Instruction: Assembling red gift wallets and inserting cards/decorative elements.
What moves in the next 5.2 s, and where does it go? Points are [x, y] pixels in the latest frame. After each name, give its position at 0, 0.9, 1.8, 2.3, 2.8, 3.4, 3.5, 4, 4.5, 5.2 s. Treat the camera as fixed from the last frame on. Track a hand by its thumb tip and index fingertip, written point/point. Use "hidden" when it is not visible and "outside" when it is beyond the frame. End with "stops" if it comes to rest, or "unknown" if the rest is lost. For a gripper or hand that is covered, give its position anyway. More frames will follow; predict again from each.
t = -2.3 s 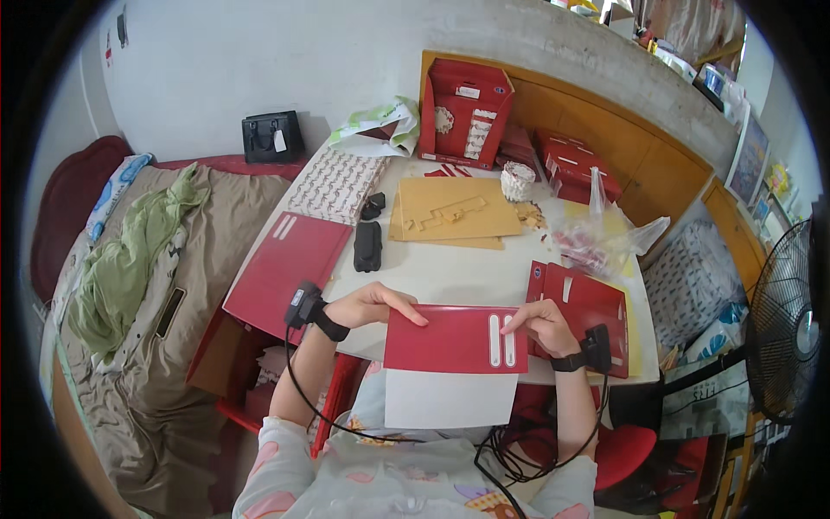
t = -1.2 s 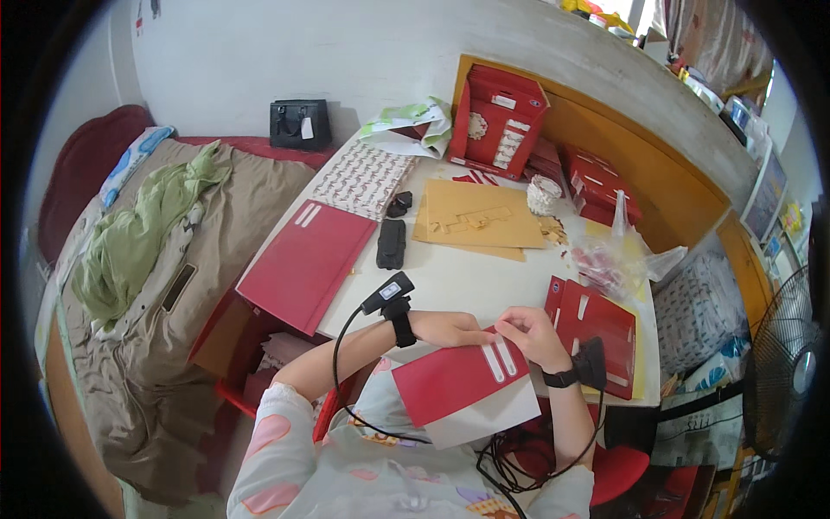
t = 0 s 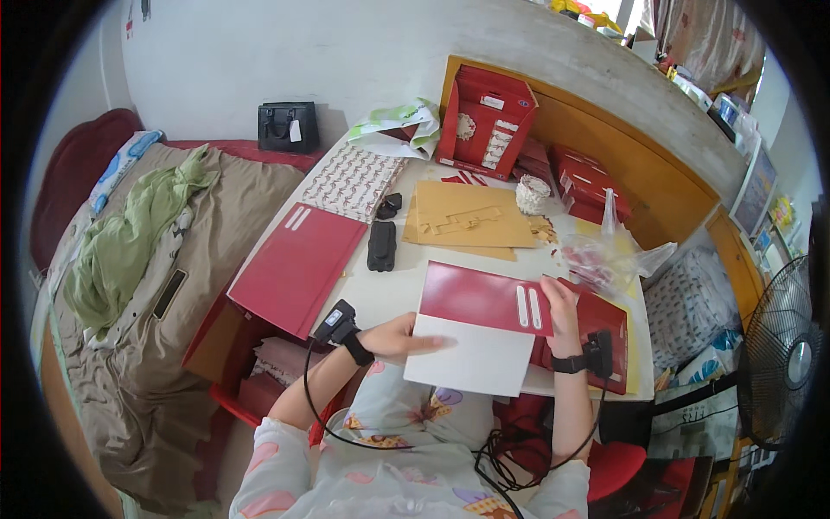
red folding card wallet: [477, 327] [474, 296] [461, 392] [450, 376] [459, 374] [470, 366] [477, 357] [481, 309] [476, 255] [490, 227]
left hand: [437, 346]/[451, 328] [438, 312]/[443, 302] [431, 318]/[453, 345] [470, 345]/[453, 367] [463, 356]/[433, 368] [439, 340]/[416, 364] [437, 334]/[413, 360] [450, 308]/[465, 269] [475, 259]/[452, 235] [463, 236]/[451, 218]
right hand: [542, 281]/[531, 281] [509, 326]/[504, 316] [524, 349]/[497, 346] [496, 324]/[493, 335] [502, 325]/[506, 335] [514, 317]/[517, 326] [520, 308]/[521, 317] [534, 284]/[521, 285] [529, 284]/[501, 286] [526, 255]/[547, 226]

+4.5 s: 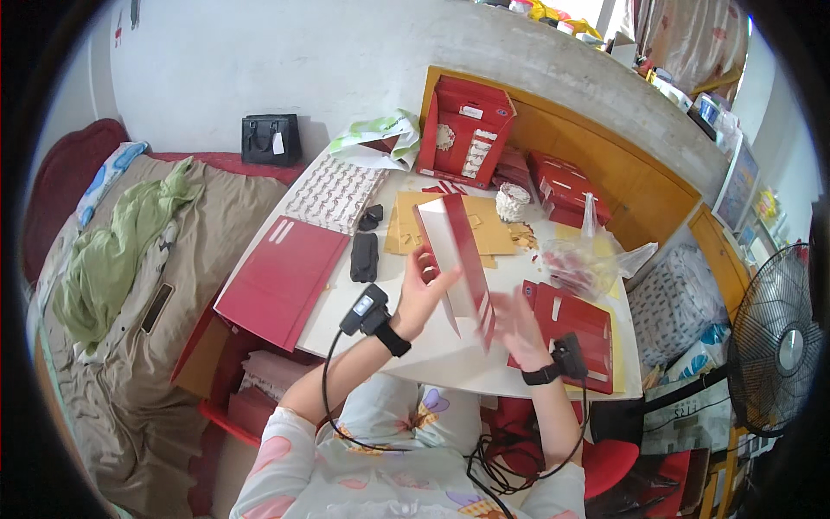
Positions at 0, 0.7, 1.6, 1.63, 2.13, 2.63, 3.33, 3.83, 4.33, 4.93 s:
red folding card wallet: [456, 263] [470, 235] [473, 240] [473, 239] [472, 246] [464, 252] [502, 250] [479, 252] [446, 253] [510, 247]
red folding card wallet: hidden hidden hidden hidden [426, 264] [422, 263] [430, 252] [406, 229] [428, 256] [431, 250]
left hand: [455, 268]/[432, 245] [443, 245]/[431, 228] [444, 283]/[430, 252] [445, 281]/[429, 251] [438, 273]/[428, 247] [431, 271]/[432, 246] [437, 256]/[436, 248] [431, 255]/[432, 246] [445, 273]/[440, 258] [432, 248]/[414, 222]
right hand: [511, 290]/[483, 293] [506, 262]/[526, 233] [465, 284]/[469, 257] [464, 286]/[465, 260] [462, 297]/[463, 278] [474, 285]/[483, 256] [508, 271]/[524, 258] [507, 272]/[522, 259] [454, 289]/[467, 260] [516, 269]/[525, 250]

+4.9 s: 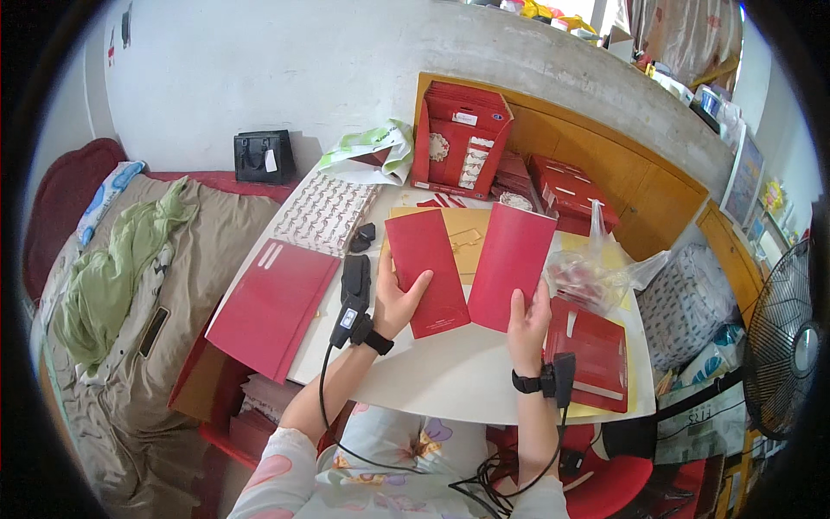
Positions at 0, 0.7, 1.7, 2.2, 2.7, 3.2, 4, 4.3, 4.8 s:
red folding card wallet: [512, 266] [447, 292] [443, 295] [445, 298] [441, 295] [443, 296] [428, 278] [433, 283] [439, 290]
stack of dark red insert cards: [537, 334] [537, 334] [537, 334] [537, 334] [537, 334] [537, 334] [485, 318] [501, 312] [495, 332]
yellow backing sheet: [590, 409] [590, 409] [590, 409] [590, 409] [605, 380] [608, 378] [534, 348] [547, 346] [545, 349]
stack of flat red packaging boxes: [587, 353] [587, 353] [597, 336] [597, 337] [604, 335] [607, 334] [589, 336] [596, 334] [595, 341]
left hand: [427, 271]/[407, 242] [445, 288]/[451, 288] [438, 283]/[442, 289] [440, 284]/[444, 291] [436, 283]/[440, 289] [439, 284]/[442, 290] [422, 268]/[427, 272] [428, 271]/[433, 277] [433, 277]/[439, 283]
right hand: [519, 290]/[529, 268] [467, 313]/[482, 293] [571, 364]/[573, 339] [572, 416]/[594, 368] [581, 405]/[600, 389] [573, 379]/[583, 365] [491, 392]/[506, 375] [511, 381]/[523, 369] [494, 391]/[519, 357]

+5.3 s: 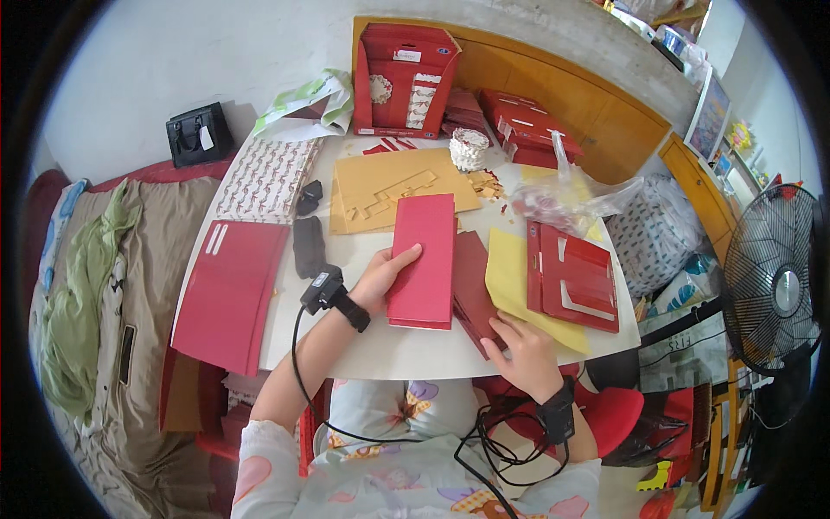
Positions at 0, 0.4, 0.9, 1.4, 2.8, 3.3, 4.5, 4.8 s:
red folding card wallet: [423, 261] [445, 259] [406, 235] [394, 221] [417, 264] [417, 266] [399, 288] [355, 268]
dark red insert card: [472, 291] [492, 286] [498, 259] [455, 214] hidden hidden hidden hidden
left hand: [419, 246]/[427, 255] [438, 244]/[450, 254] [387, 221]/[412, 231] [374, 216]/[401, 215] [407, 250]/[413, 226] [405, 264]/[388, 226] [398, 302]/[398, 280] [350, 257]/[351, 250]
right hand: [490, 340]/[499, 320] [511, 317]/[513, 319] [530, 293]/[532, 288] [487, 259]/[495, 246] [420, 283]/[435, 251] [419, 277]/[430, 252] [420, 298]/[429, 273] [454, 265]/[454, 251]

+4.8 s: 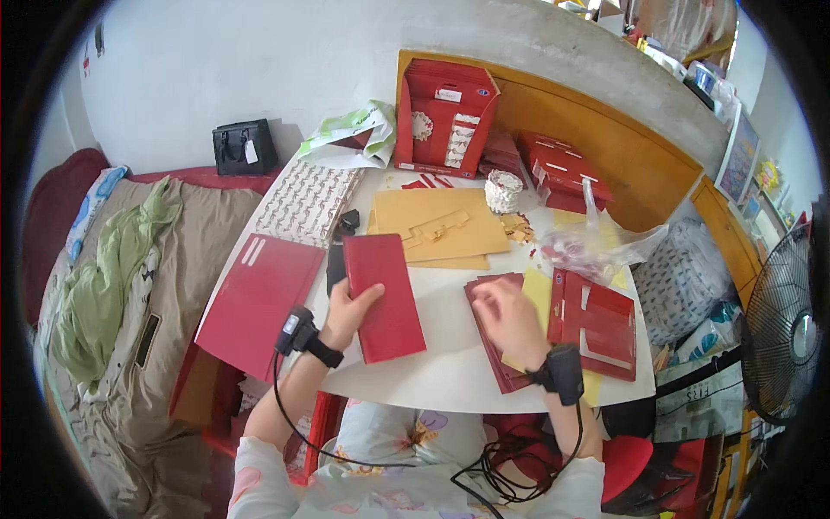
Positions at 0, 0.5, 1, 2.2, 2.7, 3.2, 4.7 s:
red folding card wallet: [384, 297] [376, 271] [368, 271] [381, 279] [380, 276] [380, 276] [399, 285]
tan adhesive sticker strip: [436, 228] [434, 229] [434, 242] [427, 248] [426, 248] [423, 247] [435, 242]
left hand: [381, 286]/[382, 280] [372, 260]/[369, 257] [364, 258]/[365, 256] [382, 267]/[382, 265] [381, 265]/[381, 261] [381, 265]/[381, 262] [391, 271]/[401, 272]
right hand: [478, 304]/[480, 292] [452, 262]/[444, 245] [463, 260]/[464, 255] [438, 268]/[440, 264] [441, 266]/[445, 265] [440, 267]/[443, 264] [433, 285]/[433, 275]

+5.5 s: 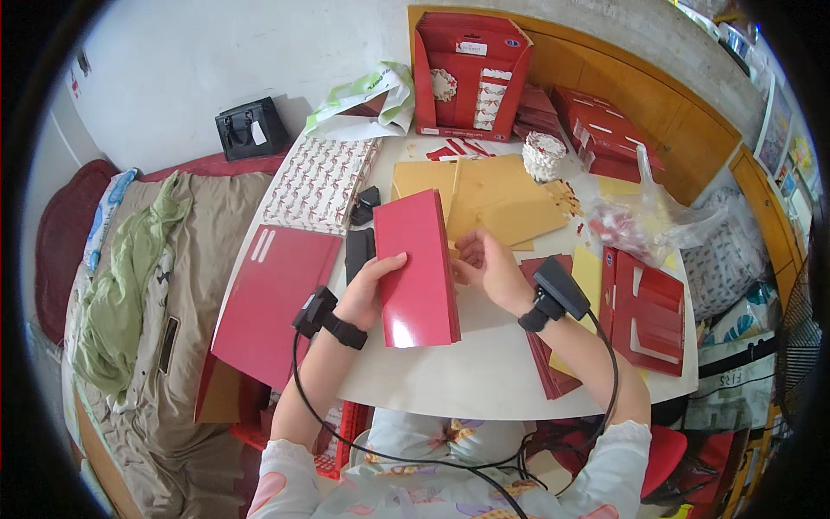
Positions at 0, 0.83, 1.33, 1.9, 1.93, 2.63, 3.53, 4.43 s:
red folding card wallet: [415, 269] [402, 275] [407, 271] [408, 271] [408, 271] [408, 276] [373, 269] [365, 271]
tan adhesive sticker strip: [464, 208] [453, 188] [453, 177] [461, 187] [462, 189] [454, 189] [402, 187] [394, 184]
left hand: [403, 254]/[416, 255] [387, 262]/[410, 248] [395, 260]/[413, 248] [395, 260]/[410, 250] [395, 261]/[410, 250] [397, 261]/[413, 255] [370, 250]/[375, 264] [354, 252]/[368, 263]
right hand: [451, 262]/[459, 248] [450, 260]/[458, 243] [443, 259]/[447, 248] [438, 257]/[439, 257] [438, 258]/[439, 257] [447, 251]/[447, 251] [475, 243]/[463, 246] [485, 251]/[481, 233]

